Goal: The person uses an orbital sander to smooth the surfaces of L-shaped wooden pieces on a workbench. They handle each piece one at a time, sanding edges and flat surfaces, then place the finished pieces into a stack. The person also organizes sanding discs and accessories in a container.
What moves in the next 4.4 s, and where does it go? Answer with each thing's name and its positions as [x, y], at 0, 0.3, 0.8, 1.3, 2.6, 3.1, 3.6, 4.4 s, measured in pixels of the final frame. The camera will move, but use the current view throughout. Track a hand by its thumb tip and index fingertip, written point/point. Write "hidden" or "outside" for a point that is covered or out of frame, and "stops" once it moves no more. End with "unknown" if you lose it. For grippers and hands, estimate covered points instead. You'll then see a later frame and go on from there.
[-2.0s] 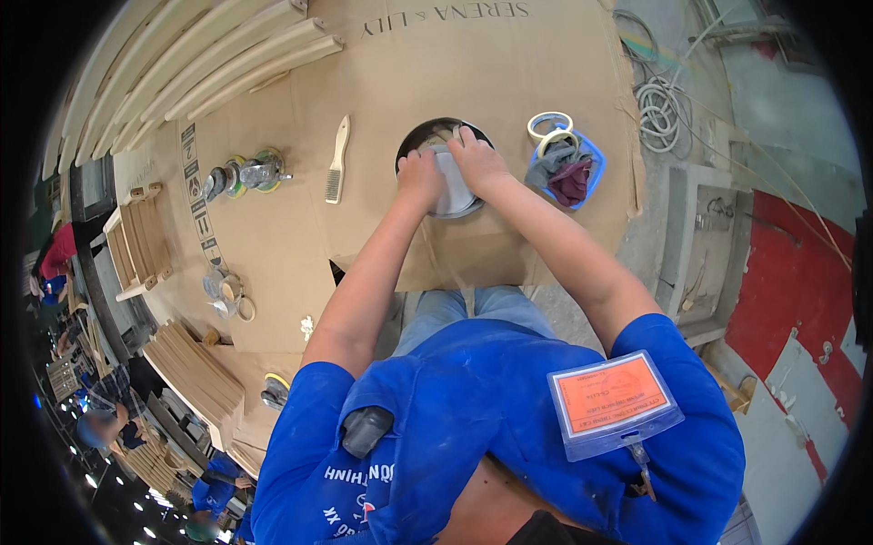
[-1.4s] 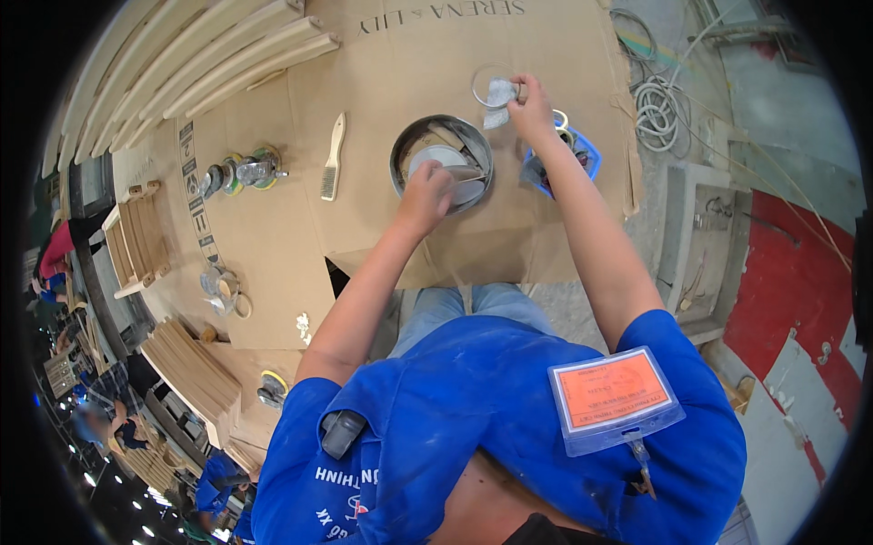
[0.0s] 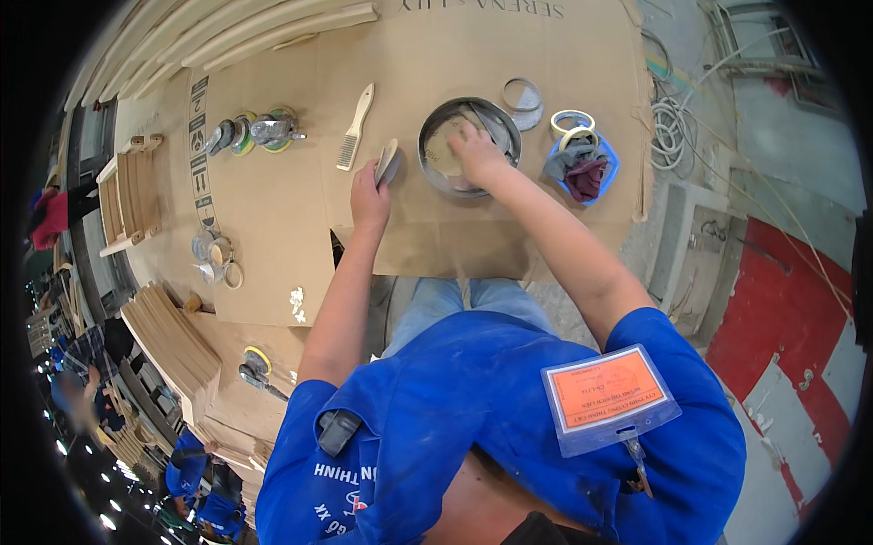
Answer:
stack of round sanding discs: [387, 162] [380, 172] [414, 179] [429, 208] [432, 294] [425, 286] [433, 281] [453, 174]
left hand: [380, 177]/[371, 159] [376, 178]/[366, 158] [420, 196]/[384, 160] [392, 202]/[385, 174] [424, 281]/[419, 258] [416, 277]/[410, 253] [422, 272]/[420, 242] [449, 171]/[436, 140]
right hand: [466, 166]/[450, 142] [444, 176]/[436, 136] [436, 182]/[435, 137] [452, 209]/[446, 169] [460, 181]/[450, 152] [473, 179]/[447, 164] [486, 171]/[461, 166] [496, 161]/[487, 153]

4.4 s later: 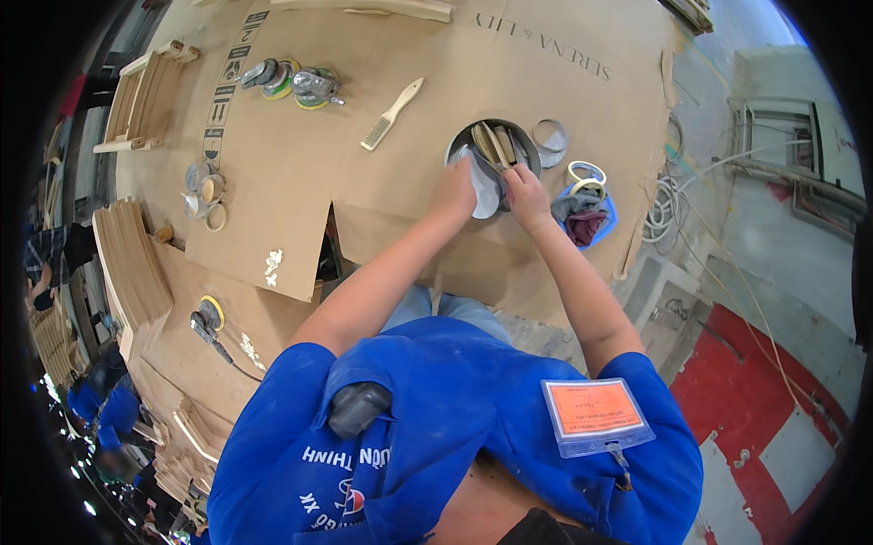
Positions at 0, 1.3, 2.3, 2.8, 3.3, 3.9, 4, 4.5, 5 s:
stack of round sanding discs: [477, 184] [485, 154] stops
half-folded grey sanding disc: hidden hidden [507, 142] [569, 143] [609, 163] [644, 216] [635, 218] [638, 205] [501, 94]
left hand: [466, 182]/[463, 150] [475, 173]/[458, 153] [479, 188]/[479, 179] [475, 185]/[477, 170] [478, 190]/[483, 179] [504, 186]/[506, 185] [502, 183]/[504, 182] [502, 178]/[506, 176] [532, 169]/[535, 163]
right hand: [509, 187]/[504, 177] [500, 199]/[500, 191] [508, 167]/[509, 154] [556, 159]/[568, 136] [582, 179]/[593, 159] [612, 215]/[625, 210] [605, 219]/[617, 216] [606, 201]/[623, 198] [587, 172]/[603, 160]

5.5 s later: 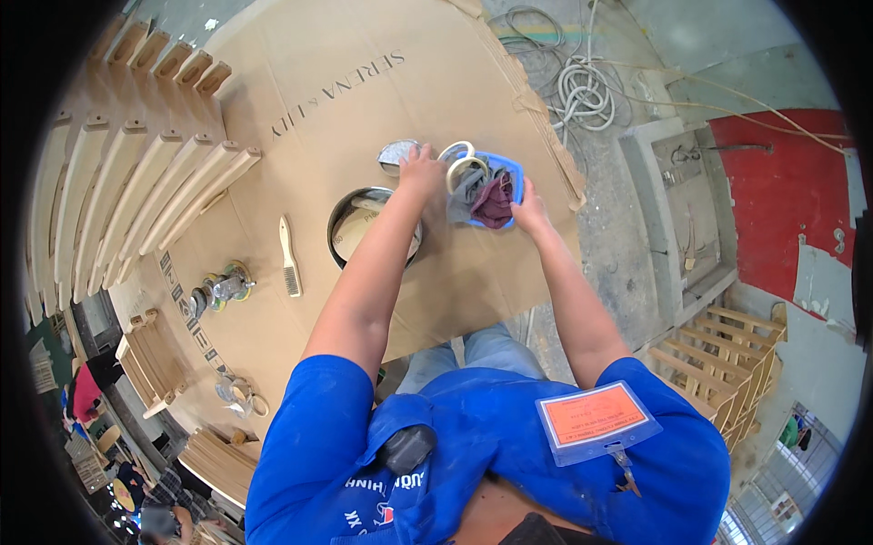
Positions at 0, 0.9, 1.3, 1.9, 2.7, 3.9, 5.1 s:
grey rag: [467, 192] [456, 185] [480, 178] [465, 180] stops
white masking tape roll: [456, 158] [387, 166] stops
thin cream tape roll: [467, 173] [440, 167] [343, 167] [342, 174] [342, 174] [346, 165] [372, 161]
wooden-handled scraper: hidden hidden hidden [368, 204] [388, 232] hidden [374, 206]
left hand: [437, 182]/[441, 167] [425, 174]/[418, 173] [333, 169]/[323, 167] [402, 225]/[394, 224] [381, 250]/[379, 241] [351, 176]/[348, 172] [360, 239]/[367, 224]
right hand: [510, 199]/[523, 176] [475, 196]/[470, 181] [518, 174]/[517, 164] [473, 200]/[489, 175] [488, 185]/[479, 173] [453, 220]/[455, 191] [392, 302]/[394, 270]

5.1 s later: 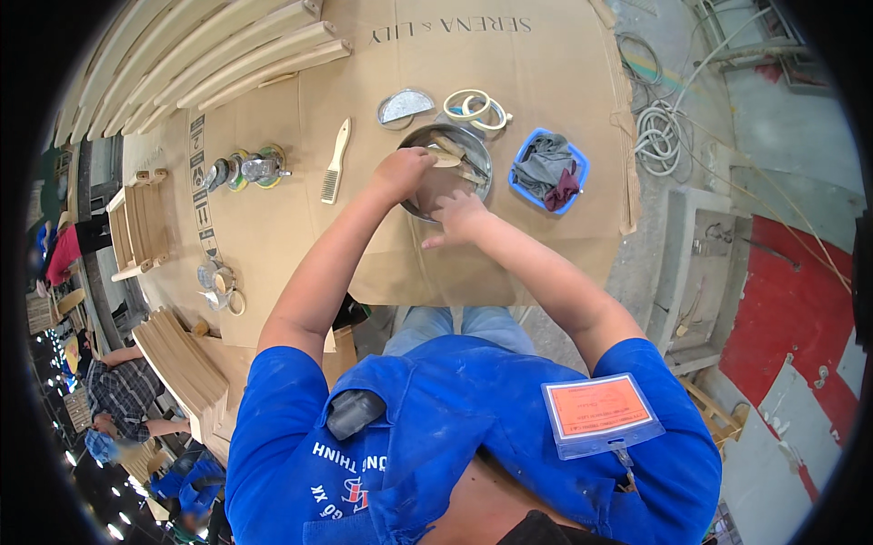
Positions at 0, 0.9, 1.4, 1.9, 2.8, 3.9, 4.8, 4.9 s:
stack of round sanding discs: [436, 159] [370, 146] [343, 188] [347, 191] [344, 189] [329, 222] [342, 229] [339, 237]
grey-brown sandpaper sheet: [439, 188] [439, 188] [439, 188] [439, 188] [430, 177] [436, 173] [400, 171] [376, 224]
left hand: [421, 171]/[433, 161] [351, 155]/[351, 142] [332, 188]/[329, 178] [334, 190]/[332, 180] [324, 198]/[333, 190] [323, 204]/[340, 202] [339, 206]/[353, 199] [335, 212]/[349, 206]
right hand: [427, 245]/[438, 215] [423, 181]/[424, 175] [453, 167]/[452, 164] [456, 159]/[457, 155] [441, 193]/[434, 176] [436, 217]/[415, 201] [416, 199]/[403, 188] [392, 220]/[377, 208]

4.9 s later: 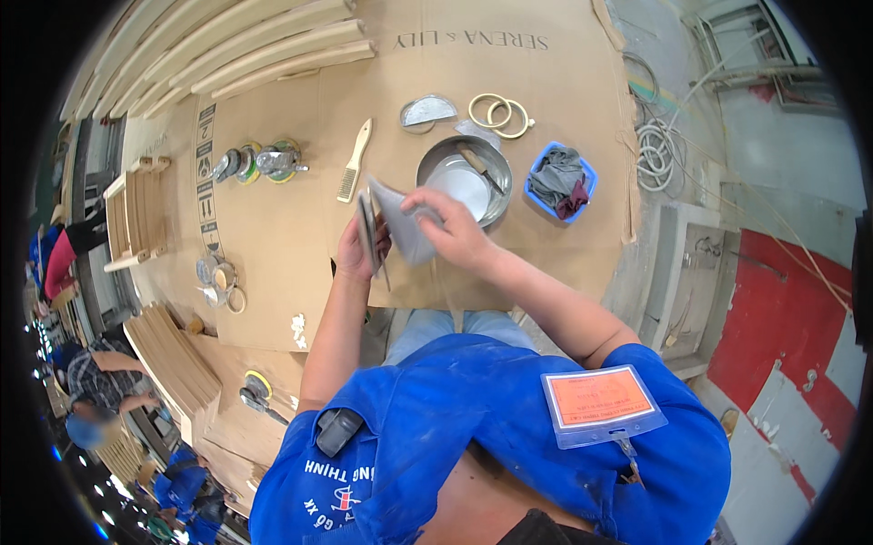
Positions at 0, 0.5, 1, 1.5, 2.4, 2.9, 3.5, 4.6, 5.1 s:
stack of round sanding discs: [368, 232] [325, 276] [331, 278] [334, 273] [382, 214] [338, 251] [341, 255] [448, 186] [450, 192]
stack of pale sanding discs: [458, 191] [458, 191] [458, 191] [458, 191] [441, 181] [434, 183] [433, 187] [557, 170] [529, 173]
grey-brown sandpaper sheet: [401, 222] [367, 257] [368, 257] [369, 256] [418, 204] [375, 238] [376, 243] [437, 151] [444, 160]
left hand: [356, 209]/[372, 204] [329, 248]/[338, 237] [326, 250]/[339, 241] [326, 250]/[338, 247] [370, 201]/[381, 202] [333, 234]/[343, 233] [334, 237]/[342, 236] [431, 170]/[417, 164] [436, 181]/[426, 160]
right hand: [423, 218]/[410, 205] [469, 195]/[452, 168] [467, 214]/[486, 176] [448, 206]/[473, 163] [446, 186]/[468, 177] [432, 198]/[447, 165] [439, 191]/[446, 172] [569, 178]/[572, 163] [538, 178]/[541, 162]

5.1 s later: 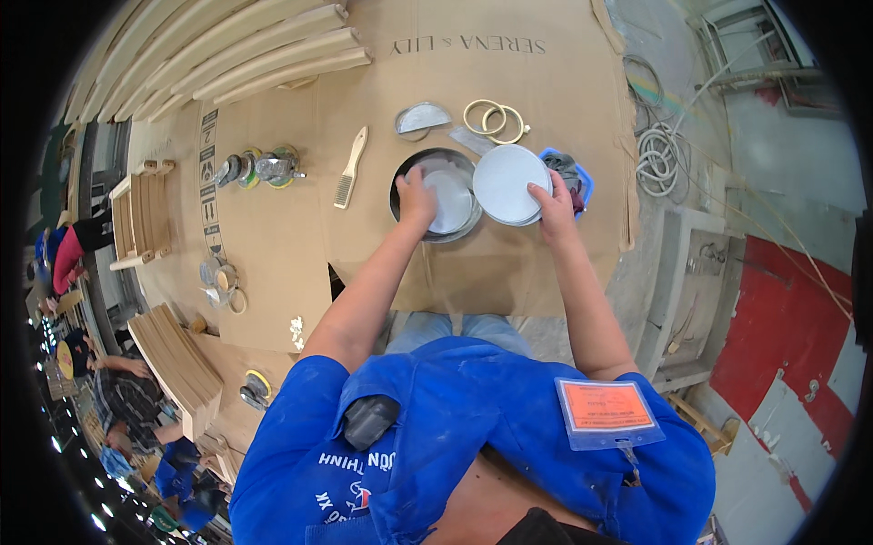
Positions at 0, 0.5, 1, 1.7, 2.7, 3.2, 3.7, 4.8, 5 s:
stack of round sanding discs: [446, 199] [446, 201] [456, 203] [454, 202] [355, 218] hidden hidden hidden hidden
stack of pale sanding discs: [511, 184] [505, 193] [492, 167] [516, 170] [392, 224] [449, 210] [444, 204] [429, 210] [429, 210]
grey-brown sandpaper sheet: [439, 166] [426, 175] [426, 179] [425, 177] [364, 181] [428, 178] stops
wooden-handled scraper: hidden hidden hidden hidden [447, 171] [472, 177] hidden [503, 185] [489, 196]
left hand: [432, 187]/[422, 167] [432, 207]/[426, 176] [441, 208]/[429, 167] [445, 196]/[422, 171] [369, 218]/[355, 200] [426, 205]/[404, 177] [425, 223]/[428, 212] [468, 200]/[469, 201] [468, 202]/[465, 199]
right hand: [531, 185]/[535, 168] [521, 191]/[527, 174] [509, 170]/[515, 148] [535, 169]/[542, 155] [449, 209]/[446, 177] [473, 193]/[472, 172] [455, 225]/[447, 207] [496, 191]/[502, 184] [478, 208]/[490, 197]

